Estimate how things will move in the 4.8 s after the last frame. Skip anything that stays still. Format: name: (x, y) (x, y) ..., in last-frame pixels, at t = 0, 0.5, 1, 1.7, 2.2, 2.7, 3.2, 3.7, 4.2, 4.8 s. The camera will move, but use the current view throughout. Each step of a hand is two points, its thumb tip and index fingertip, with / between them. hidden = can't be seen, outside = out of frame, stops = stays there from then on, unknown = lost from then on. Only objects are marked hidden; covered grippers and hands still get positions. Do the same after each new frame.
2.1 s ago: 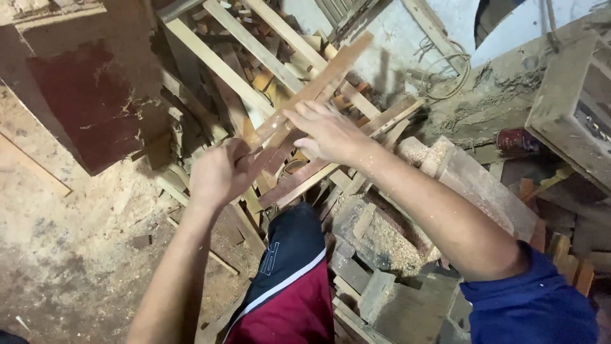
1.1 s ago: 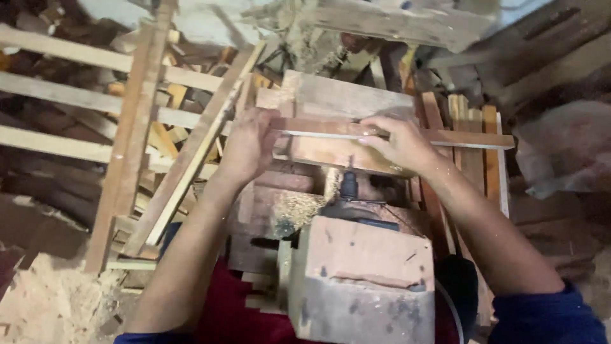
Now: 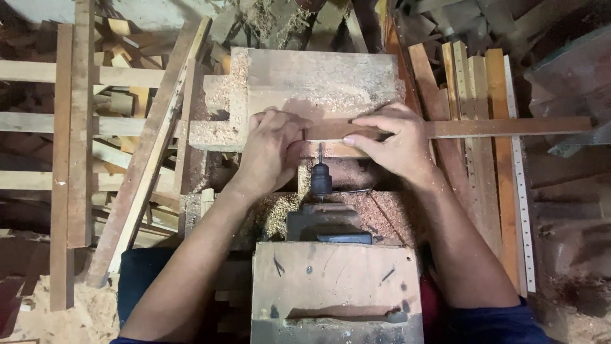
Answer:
brown wooden strip with white edge: (447, 129) (445, 132) (436, 135) (434, 136) (415, 132) (417, 133) (407, 133) (402, 132) (394, 131) (385, 135)
left hand: (299, 145)/(309, 131) (303, 144)/(311, 134) (299, 150)/(312, 137) (290, 156)/(296, 138) (277, 160)/(282, 131) (274, 154)/(282, 144) (299, 151)/(300, 131) (285, 149)/(292, 128) (278, 154)/(277, 139) (273, 166)/(290, 133)
right hand: (348, 140)/(356, 125) (346, 142)/(356, 127) (345, 144)/(352, 129) (332, 141)/(339, 129) (350, 146)/(360, 127) (347, 146)/(359, 128) (341, 143)/(352, 125) (337, 140)/(344, 125) (356, 143)/(368, 125) (343, 144)/(356, 126)

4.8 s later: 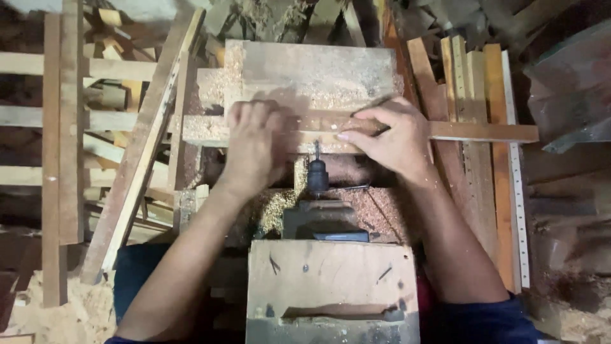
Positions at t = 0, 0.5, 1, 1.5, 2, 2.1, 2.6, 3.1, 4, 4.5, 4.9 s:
brown wooden strip with white edge: (384, 127) (379, 129) (362, 123) (362, 131) (346, 122) (346, 123) (330, 119) (327, 128) (313, 125) (295, 122) (295, 122)
left hand: (269, 159)/(286, 125) (286, 142)/(283, 126) (270, 167)/(264, 129) (265, 168)/(267, 132) (289, 136)/(284, 120) (288, 137)/(285, 120) (264, 158)/(260, 128) (265, 147)/(266, 130) (284, 138)/(281, 131) (266, 140)/(261, 127) (268, 139)/(269, 117)
right hand: (341, 137)/(354, 118) (338, 140)/(351, 121) (357, 139)/(365, 117) (354, 143)/(367, 123) (339, 136)/(352, 116) (340, 134)/(351, 115) (358, 134)/(367, 113) (355, 141)/(366, 124) (339, 136)/(351, 119) (355, 134)/(366, 115) (356, 136)/(369, 114)

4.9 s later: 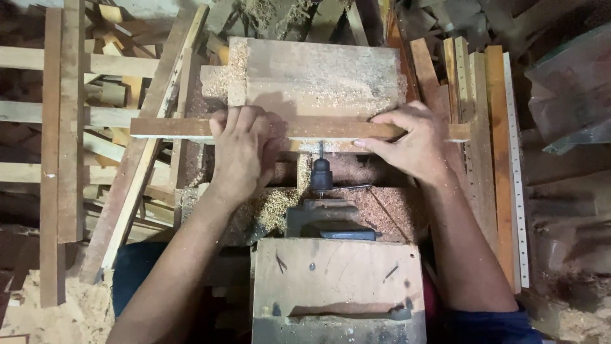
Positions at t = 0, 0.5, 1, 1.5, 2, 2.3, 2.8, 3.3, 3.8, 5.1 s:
brown wooden strip with white edge: (301, 130) (289, 127) (285, 130) (267, 125) (263, 129) (255, 117) (246, 126) (241, 119) (231, 125) (215, 120)
left hand: (273, 147)/(275, 125) (291, 144)/(289, 136) (287, 147)/(289, 130) (286, 143)/(287, 130) (284, 142)/(284, 129) (292, 140)/(297, 123) (292, 141)/(288, 130) (283, 149)/(285, 129) (289, 146)/(287, 123) (281, 157)/(288, 128)
right hand: (361, 145)/(375, 123) (349, 143)/(361, 124) (345, 144)/(360, 126) (360, 144)/(370, 123) (356, 145)/(369, 125) (352, 138)/(363, 122) (345, 142)/(355, 123) (346, 140)/(354, 116) (351, 143)/(360, 123) (342, 137)/(349, 116)

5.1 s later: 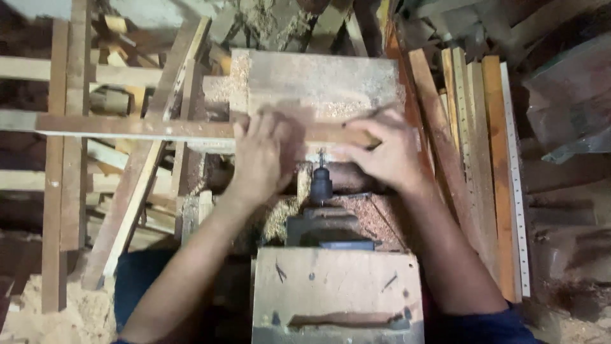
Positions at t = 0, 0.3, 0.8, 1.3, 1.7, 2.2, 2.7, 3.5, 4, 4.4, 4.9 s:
brown wooden strip with white edge: (214, 131) (201, 130) (198, 141) (181, 134) (181, 136) (180, 141) (167, 132) (151, 134) (151, 139) (152, 140) (203, 136)
left hand: (279, 167)/(286, 138) (281, 152)/(287, 138) (294, 156)/(291, 142) (287, 154)/(289, 135) (292, 154)/(290, 134) (290, 157)/(290, 138) (292, 151)/(288, 137) (281, 159)/(288, 139) (288, 154)/(291, 139) (296, 154)/(294, 143) (223, 151)/(254, 146)
right hand: (339, 147)/(346, 127) (344, 150)/(352, 129) (346, 155)/(353, 137) (344, 150)/(348, 130) (345, 149)/(351, 124) (346, 154)/(350, 135) (335, 149)/(334, 129) (336, 143)/(336, 123) (334, 149)/(333, 129) (335, 153)/(334, 133) (380, 143)/(382, 124)

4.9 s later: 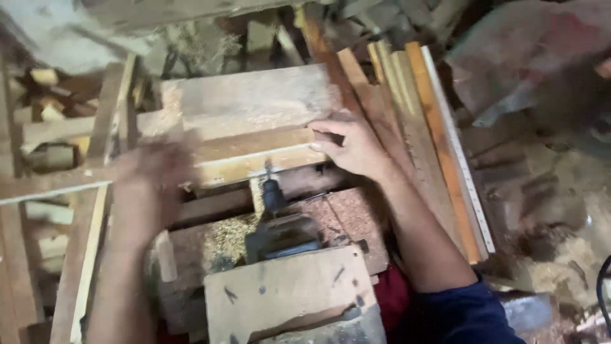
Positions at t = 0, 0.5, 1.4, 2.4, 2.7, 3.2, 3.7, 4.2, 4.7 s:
brown wooden strip with white edge: (138, 173) (202, 184) (532, 165) (459, 156) stops
pale tan wooden strip: (10, 182) (10, 182) (10, 182) (10, 182) (10, 182) outside (17, 202) (87, 226) (274, 129)
left hand: (160, 183)/(191, 172) (294, 202)/(289, 175) (521, 207)/(509, 185) (188, 231)/(194, 220) (35, 285)/(11, 295) (5, 322)/outside (38, 295)/(20, 292) outside (123, 213)/(116, 191)
right hand: (311, 143)/(310, 126) (364, 208)/(367, 180) (523, 221)/(523, 219) (279, 219)/(264, 189) (95, 272)/(47, 250) (48, 276)/(31, 251) (62, 269)/(47, 242) (59, 280)/(22, 250) (220, 180)/(198, 153)

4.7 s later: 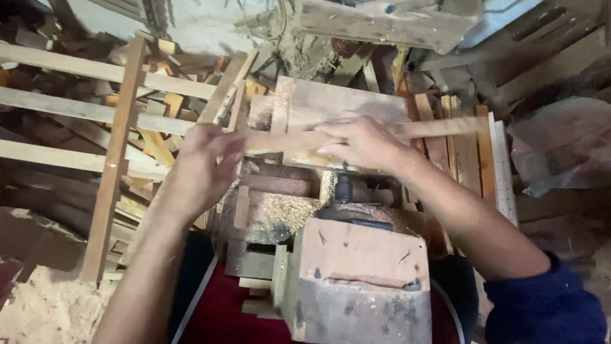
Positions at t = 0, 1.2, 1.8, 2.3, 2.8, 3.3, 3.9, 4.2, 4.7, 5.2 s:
pale tan wooden strip: (353, 137) (451, 158) (453, 160) (443, 163) (441, 165) (435, 162) (436, 165) (431, 164) (421, 159) (420, 162)
left hand: (241, 157)/(244, 139) (339, 155)/(343, 147) (343, 156)/(345, 153) (330, 160)/(333, 148) (325, 161)/(329, 154) (318, 168)/(335, 148) (331, 162)/(334, 155) (317, 169)/(324, 155) (309, 175)/(323, 148) (314, 162)/(319, 158)
right hand: (318, 156)/(308, 132) (382, 160)/(388, 145) (381, 162)/(389, 148) (374, 159)/(382, 145) (371, 161)/(378, 147) (367, 160)/(370, 146) (363, 160)/(368, 148) (369, 162)/(374, 145) (379, 164)/(387, 149) (380, 166)/(387, 152)

